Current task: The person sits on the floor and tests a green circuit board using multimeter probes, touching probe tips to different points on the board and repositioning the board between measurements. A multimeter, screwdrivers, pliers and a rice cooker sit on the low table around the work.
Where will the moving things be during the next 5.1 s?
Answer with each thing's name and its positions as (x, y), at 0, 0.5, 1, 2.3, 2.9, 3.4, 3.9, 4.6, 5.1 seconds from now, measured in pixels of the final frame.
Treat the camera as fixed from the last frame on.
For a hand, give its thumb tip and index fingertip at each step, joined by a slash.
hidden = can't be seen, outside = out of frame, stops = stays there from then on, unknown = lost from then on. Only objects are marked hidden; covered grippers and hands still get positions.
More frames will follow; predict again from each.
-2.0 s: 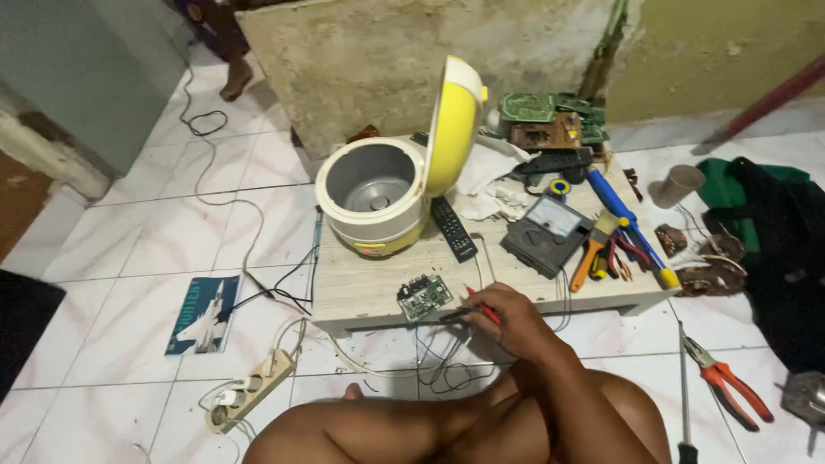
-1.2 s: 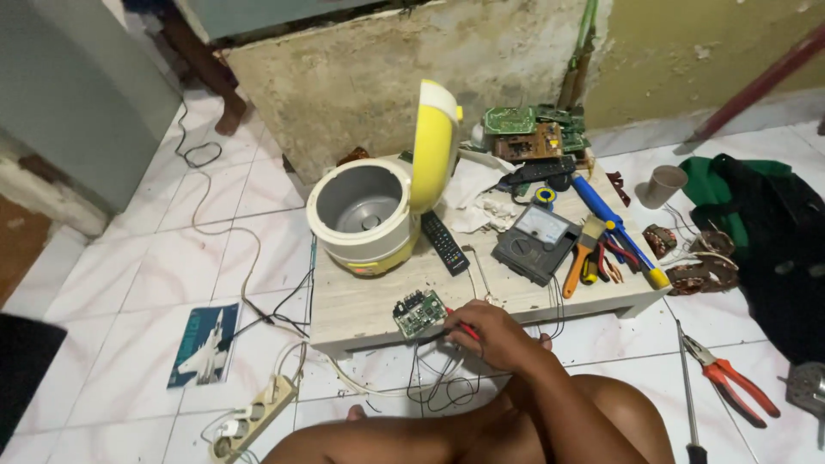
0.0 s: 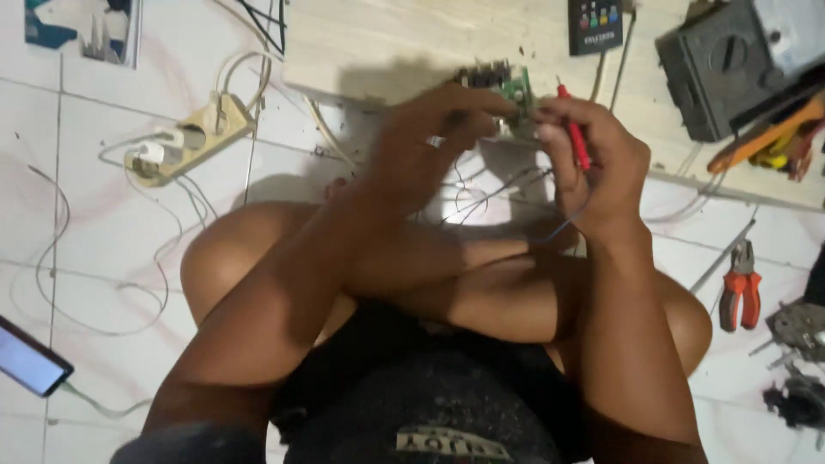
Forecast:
red multimeter probe: (575, 133) (570, 108) (554, 111) (547, 108) stops
black multimeter probe: (496, 119) (440, 65) (435, 100) (402, 106) (406, 104) (411, 102) (408, 105) (408, 94) (406, 93)
small green circuit board with black connectors: (496, 98) (496, 98) (491, 110) (476, 113) stops
left hand: (485, 118)/(503, 108) (459, 68)/(469, 47) (457, 105)/(463, 87) (420, 105)/(414, 106) (425, 103)/(415, 107) (430, 103)/(412, 98) (427, 109)/(419, 100) (423, 96)/(416, 89) (421, 94)/(413, 89)
right hand: (550, 125)/(548, 105) (555, 98)/(554, 93) (541, 107)/(538, 93) (533, 104)/(529, 95) (534, 103)/(528, 95) (536, 105)/(530, 96) (527, 105)/(522, 92) stops

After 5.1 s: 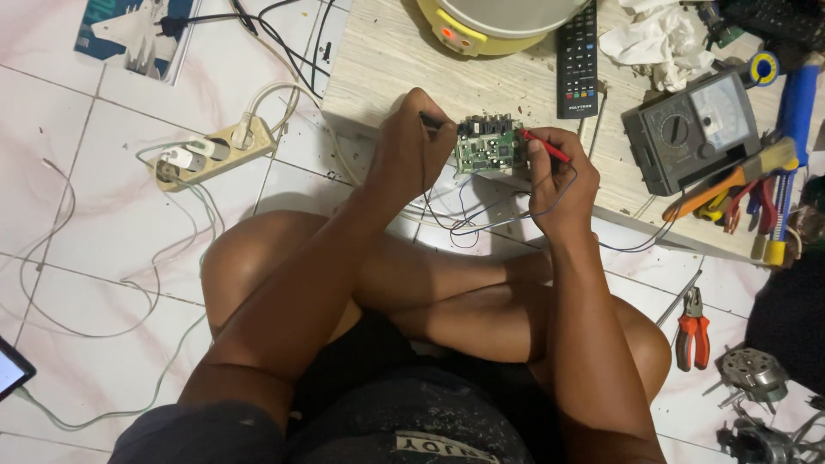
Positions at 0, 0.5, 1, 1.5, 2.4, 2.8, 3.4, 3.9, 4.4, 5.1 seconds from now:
left hand: (446, 124)/(439, 120) (449, 126)/(442, 122) (451, 131)/(443, 125) (451, 132)/(443, 126) (451, 131)/(442, 126) (453, 130)/(445, 125) (451, 134)/(445, 128) (455, 126)/(443, 119) (460, 124)/(449, 117) (464, 126)/(454, 127)

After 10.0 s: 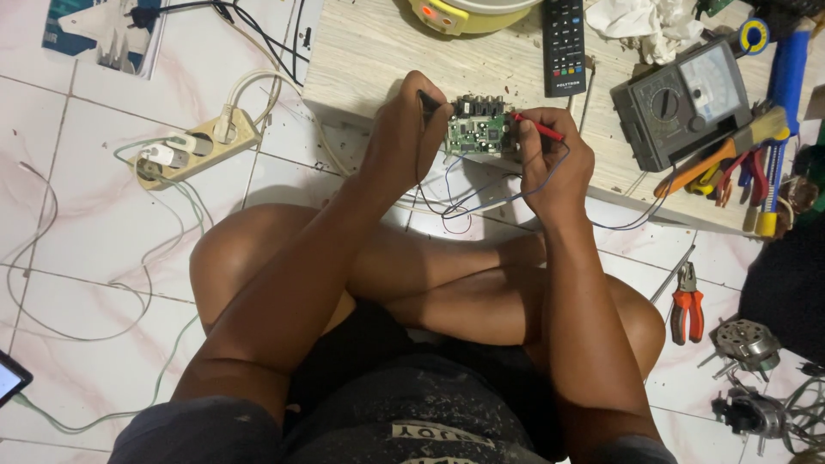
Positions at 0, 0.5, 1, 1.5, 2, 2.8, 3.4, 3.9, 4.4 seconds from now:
left hand: (449, 106)/(439, 108) (450, 107)/(439, 110) (449, 107)/(439, 109) (448, 108)/(441, 109) (446, 111)/(441, 108) (453, 101)/(443, 99) (453, 94)/(447, 89) (458, 105)/(458, 95) (449, 108)/(448, 106)

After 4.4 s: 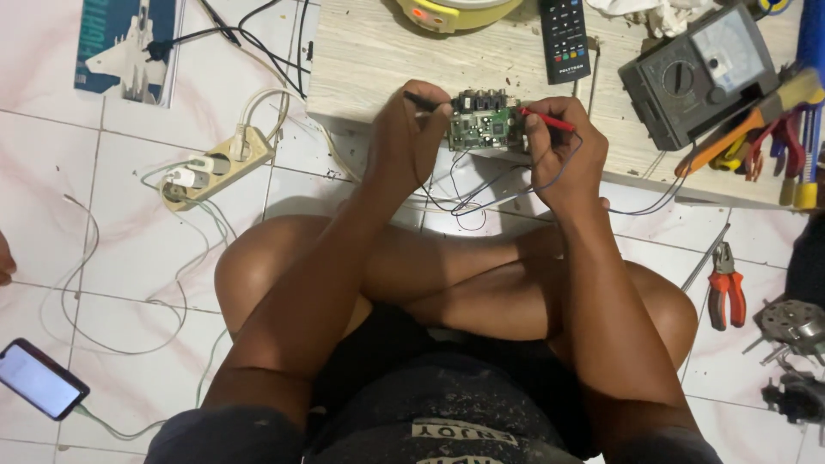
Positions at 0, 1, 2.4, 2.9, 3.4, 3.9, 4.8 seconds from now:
black multimeter probe: (423, 102) (440, 111) stops
left hand: (445, 108)/(445, 106) (462, 113)/(464, 101) (458, 115)/(459, 113) stops

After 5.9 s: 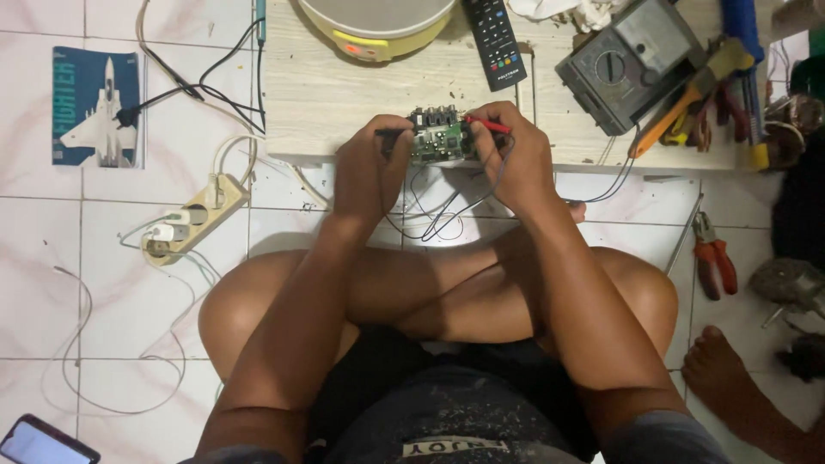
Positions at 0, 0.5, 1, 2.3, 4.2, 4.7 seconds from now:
black multimeter probe: (391, 133) (391, 133) (388, 134) (391, 135) (426, 124) (393, 142)

